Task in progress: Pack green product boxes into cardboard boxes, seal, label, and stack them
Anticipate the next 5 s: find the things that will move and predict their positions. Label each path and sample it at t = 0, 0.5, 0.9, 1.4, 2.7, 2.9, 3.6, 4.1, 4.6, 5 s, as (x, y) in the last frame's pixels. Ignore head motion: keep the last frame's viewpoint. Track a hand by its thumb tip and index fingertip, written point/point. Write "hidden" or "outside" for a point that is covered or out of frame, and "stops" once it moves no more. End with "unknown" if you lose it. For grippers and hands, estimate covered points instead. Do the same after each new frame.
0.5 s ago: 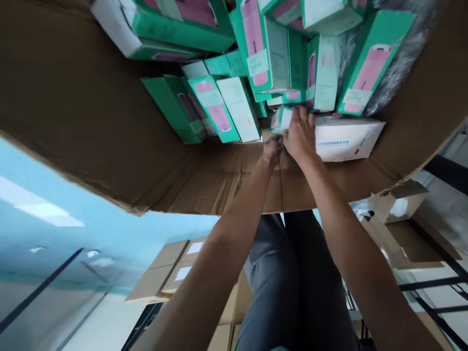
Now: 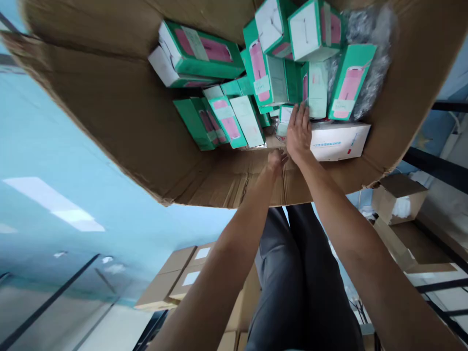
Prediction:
green product box with pink picture: (287, 119) (284, 132) (305, 177) outside outside outside outside outside outside outside
right hand: (281, 120)/(286, 104) (273, 132)/(282, 121) (311, 198)/(333, 186) unknown

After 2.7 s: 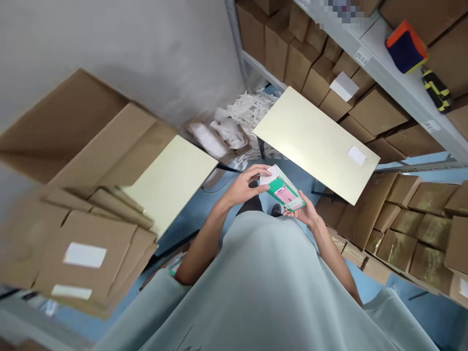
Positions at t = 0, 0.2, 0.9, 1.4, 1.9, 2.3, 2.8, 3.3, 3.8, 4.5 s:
green product box with pink picture: (283, 188) (281, 162) (299, 108) (317, 104) (318, 107) (318, 108) (312, 106) (321, 113) (328, 121) (338, 152)
left hand: (270, 186)/(270, 177) (274, 146)/(274, 142) (302, 89)/(300, 86) (311, 112)/(299, 111) (312, 122)/(300, 112) (312, 124)/(302, 111) (300, 117)/(292, 115) (311, 123)/(303, 121) (318, 130)/(308, 129) (333, 159)/(326, 155)
right hand: (296, 189)/(283, 201) (295, 170)/(275, 180) (295, 125)/(305, 121) (316, 115)/(315, 116) (320, 111)/(329, 108) (312, 110)/(328, 106) (315, 110)/(322, 108) (322, 115)/(331, 113) (331, 135)/(336, 134) (335, 178)/(346, 183)

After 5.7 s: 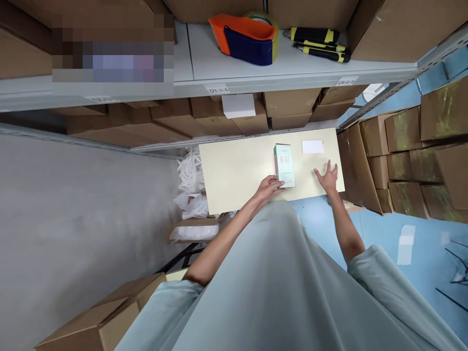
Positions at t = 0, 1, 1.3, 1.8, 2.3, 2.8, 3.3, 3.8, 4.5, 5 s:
green product box with pink picture: (284, 166) (228, 189) (229, 191) (230, 194) (231, 190) (225, 191) (230, 196) (226, 195) (210, 232) (230, 202)
left hand: (286, 182)/(277, 180) (248, 198)/(235, 198) (253, 198)/(238, 199) (243, 203)/(236, 201) (242, 202)/(232, 196) (246, 198)/(229, 191) (239, 204)/(231, 200) (243, 204)/(230, 201) (213, 187)/(227, 191) (231, 194)/(224, 192)
right hand: (313, 168)/(330, 161) (242, 175)/(249, 144) (232, 170)/(239, 148) (236, 173)/(238, 155) (236, 167)/(239, 152) (235, 166)/(241, 147) (239, 169)/(240, 152) (237, 166)/(242, 156) (235, 231)/(227, 228) (246, 161)/(251, 169)

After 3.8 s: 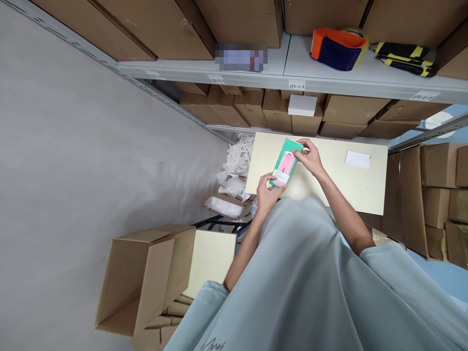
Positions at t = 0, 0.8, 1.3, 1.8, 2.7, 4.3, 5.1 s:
green product box with pink picture: (286, 163) (278, 182) (290, 170) (280, 166) (261, 146) stops
small cardboard box with white labels: hidden hidden hidden hidden outside outside (85, 328)
left hand: (284, 185)/(274, 179) (266, 162)/(273, 170) (284, 168)/(275, 167) (264, 168)/(261, 171) (244, 194)/(243, 194) outside (149, 286)/(157, 270)
right hand: (291, 150)/(295, 144) (276, 202)/(271, 196) (296, 150)/(296, 159) unknown

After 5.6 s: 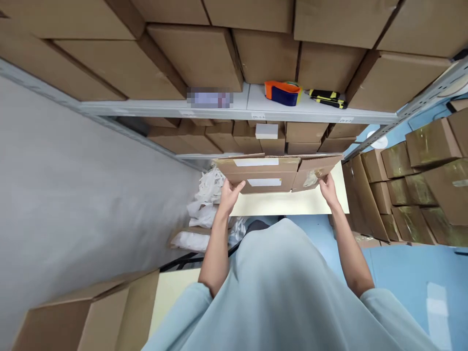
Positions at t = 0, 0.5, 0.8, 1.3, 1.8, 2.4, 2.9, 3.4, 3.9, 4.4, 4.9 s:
small cardboard box with white labels: (278, 173) (278, 169) (267, 161) (262, 159) (275, 153) (284, 159) (279, 163) (279, 168) (277, 156) (278, 170) (274, 173)
right hand: (318, 179)/(318, 171) (312, 180)/(313, 176) (306, 181)/(310, 183) (302, 174)/(302, 172) (293, 163)/(293, 163) (306, 164)/(308, 164) (299, 161)/(304, 161) (302, 167)/(309, 166) (298, 152)/(301, 156) (299, 168)/(303, 170) (296, 169)/(300, 164)

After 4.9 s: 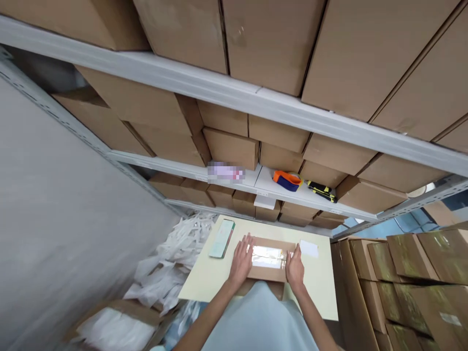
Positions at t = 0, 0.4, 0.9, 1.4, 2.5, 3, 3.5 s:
orange and blue tape dispenser: (287, 180) (287, 179) (287, 180) (277, 235) (280, 255) (285, 267) hidden
left hand: (250, 253)/(255, 238) (278, 208)/(286, 198) (269, 219)/(272, 210) (264, 254)/(266, 250) (273, 248)/(272, 251) (249, 245)/(247, 248) (245, 241)/(245, 243)
right hand: (290, 252)/(295, 244) (289, 196)/(289, 186) (288, 190)/(291, 184) (269, 249)/(270, 242) (276, 274)/(281, 268) (287, 280)/(292, 276) unknown

